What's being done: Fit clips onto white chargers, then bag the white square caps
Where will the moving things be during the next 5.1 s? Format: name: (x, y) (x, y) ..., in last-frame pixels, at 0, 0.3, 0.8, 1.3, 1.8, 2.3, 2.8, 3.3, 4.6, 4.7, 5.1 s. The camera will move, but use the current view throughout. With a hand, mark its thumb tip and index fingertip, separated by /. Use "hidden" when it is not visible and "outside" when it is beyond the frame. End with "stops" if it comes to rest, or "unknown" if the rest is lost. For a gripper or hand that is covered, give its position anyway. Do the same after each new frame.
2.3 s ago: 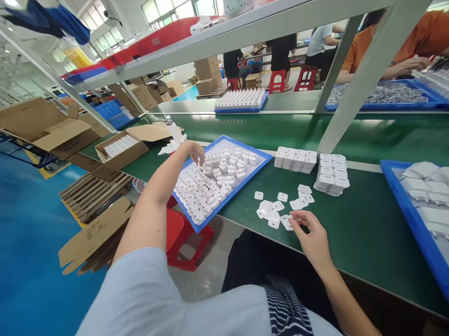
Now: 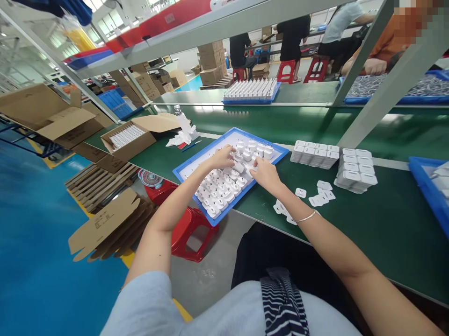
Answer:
bunch of white chargers: (239, 166) (242, 163) (244, 159) (236, 165) (238, 159) (235, 158) (236, 150) (240, 156) (220, 159) hidden hidden
left hand: (233, 165)/(237, 155) (238, 166)/(242, 154) (242, 166)/(245, 155) (232, 172)/(241, 160) (230, 170)/(239, 157) (233, 166)/(234, 162) (235, 159)/(233, 148) (239, 165)/(240, 154) (223, 154)/(221, 154) (222, 153)/(220, 154) (224, 148)/(222, 141)
right hand: (254, 171)/(253, 166) (249, 177)/(248, 168) (258, 170)/(249, 166) (248, 168)/(238, 169) (248, 162)/(241, 161) (243, 166)/(243, 159) (241, 163)/(246, 159) (248, 167)/(247, 165) (222, 166)/(227, 164) (224, 152)/(227, 152) (228, 158)/(224, 146)

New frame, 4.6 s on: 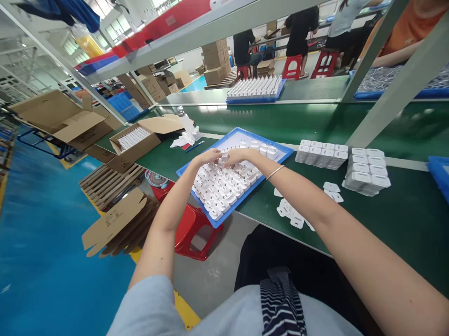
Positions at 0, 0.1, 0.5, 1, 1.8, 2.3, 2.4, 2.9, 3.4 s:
left hand: (225, 154)/(224, 155) (224, 154)/(223, 154) (227, 149)/(225, 142) (222, 157)/(220, 152) (226, 145)/(225, 152) unknown
right hand: (224, 167)/(229, 165) (227, 152)/(229, 152) (231, 158)/(226, 147) (230, 158)/(230, 154) (218, 163)/(221, 157) (224, 154)/(228, 152) (230, 147)/(233, 142) (226, 151)/(226, 147) (230, 143)/(230, 142)

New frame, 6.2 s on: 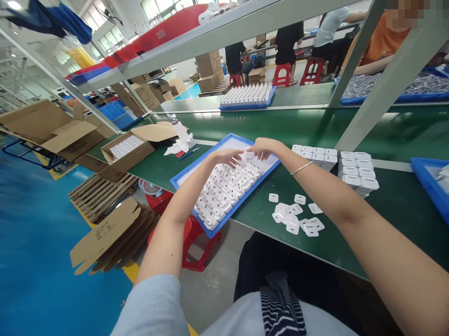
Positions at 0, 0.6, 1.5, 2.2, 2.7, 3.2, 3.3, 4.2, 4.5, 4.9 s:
pair of white chargers: hidden hidden hidden hidden hidden outside outside outside (400, 260) (351, 245)
bunch of white chargers: (250, 157) (234, 167) hidden hidden hidden hidden hidden hidden hidden hidden
left hand: (245, 151)/(245, 158) (226, 142)/(225, 146) (251, 218)/(271, 221) (291, 204)/(289, 202) (299, 201)/(290, 196) (296, 202)/(289, 196) (295, 202)/(289, 195) (444, 310)/(425, 244) (383, 279)/(360, 224) (350, 265)/(327, 221)
right hand: (243, 156)/(254, 157) (223, 171)/(229, 165) (336, 193)/(323, 190) (381, 244)/(371, 242) unknown

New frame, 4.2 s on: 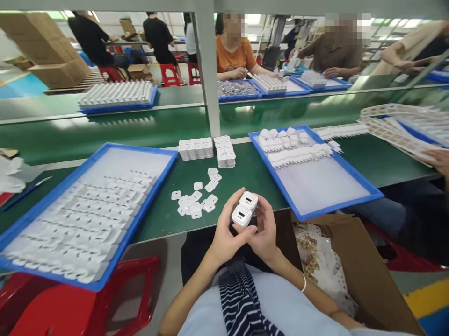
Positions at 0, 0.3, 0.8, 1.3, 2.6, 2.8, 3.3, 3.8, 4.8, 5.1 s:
pair of white chargers: (245, 209) (222, 215) (199, 222) (187, 225) (170, 218) (168, 219) (167, 222) (167, 222) (183, 227) (188, 226)
white square cap: (216, 177) (216, 177) (216, 177) (215, 180) (187, 226) (188, 227) (188, 229) (189, 229) (195, 236) (197, 235)
left hand: (256, 226)/(245, 192) (237, 227)/(224, 197) (222, 231)/(210, 205) (215, 233)/(204, 215) (224, 226)/(188, 200) (223, 226)/(188, 200) (223, 226)/(188, 203) (222, 225)/(188, 203) (207, 239)/(193, 214) (207, 242)/(196, 214)
right hand: (234, 226)/(254, 197) (221, 232)/(232, 200) (214, 237)/(207, 208) (221, 180)/(217, 178) (200, 228)/(205, 224) (200, 229)/(204, 223) (197, 233)/(203, 224) (196, 237)/(204, 221) (214, 189)/(216, 185) (213, 192)/(212, 188)

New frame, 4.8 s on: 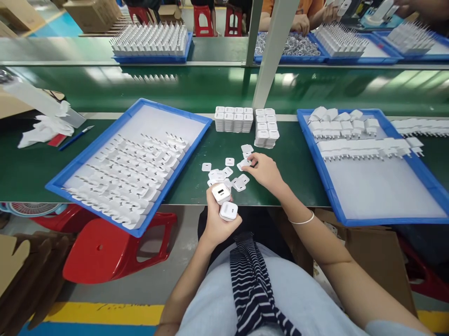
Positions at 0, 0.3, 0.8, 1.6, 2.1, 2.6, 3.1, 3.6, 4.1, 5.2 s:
pair of white chargers: (224, 202) (227, 201) (233, 193) (246, 201) (243, 198) (242, 198) (244, 198) (245, 199) (245, 200) (245, 204)
white square cap: (229, 211) (230, 211) (235, 202) (251, 214) (247, 210) (246, 210) (248, 210) stops
white square cap: (243, 164) (244, 164) (257, 169) (254, 195) (249, 193) (249, 193) (250, 193) (251, 193) (250, 194) (244, 194)
left hand: (236, 216)/(226, 188) (235, 218)/(229, 188) (241, 208)/(237, 178) (261, 208)/(252, 182) (256, 203)/(247, 180) (256, 203)/(247, 180) (258, 203)/(248, 181) (258, 204)/(249, 182) (257, 204)/(252, 184) (254, 216)/(249, 184)
right hand: (246, 166)/(247, 162) (243, 168)/(243, 164) (257, 169)/(253, 165) (257, 198)/(259, 189) (248, 197)/(253, 187) (251, 194)/(252, 186) (250, 195)/(252, 188) (251, 196)/(252, 180) (250, 196)/(251, 185) (241, 198)/(242, 191)

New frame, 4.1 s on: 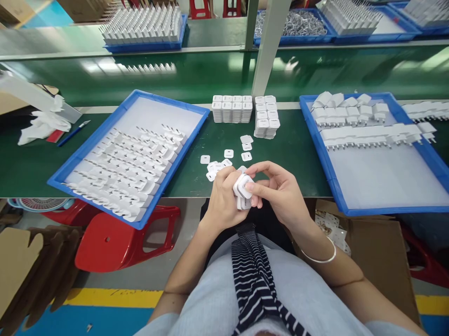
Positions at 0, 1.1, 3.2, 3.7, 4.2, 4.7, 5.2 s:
pair of white chargers: (241, 192) (241, 196) (132, 113) hidden hidden hidden hidden
left hand: (254, 195)/(248, 175) (252, 208)/(245, 176) (169, 117)/(147, 118) unknown
right hand: (246, 187)/(247, 176) (237, 190)/(238, 183) (262, 162)/(256, 162) (263, 162)/(256, 163) (261, 166)/(256, 166) stops

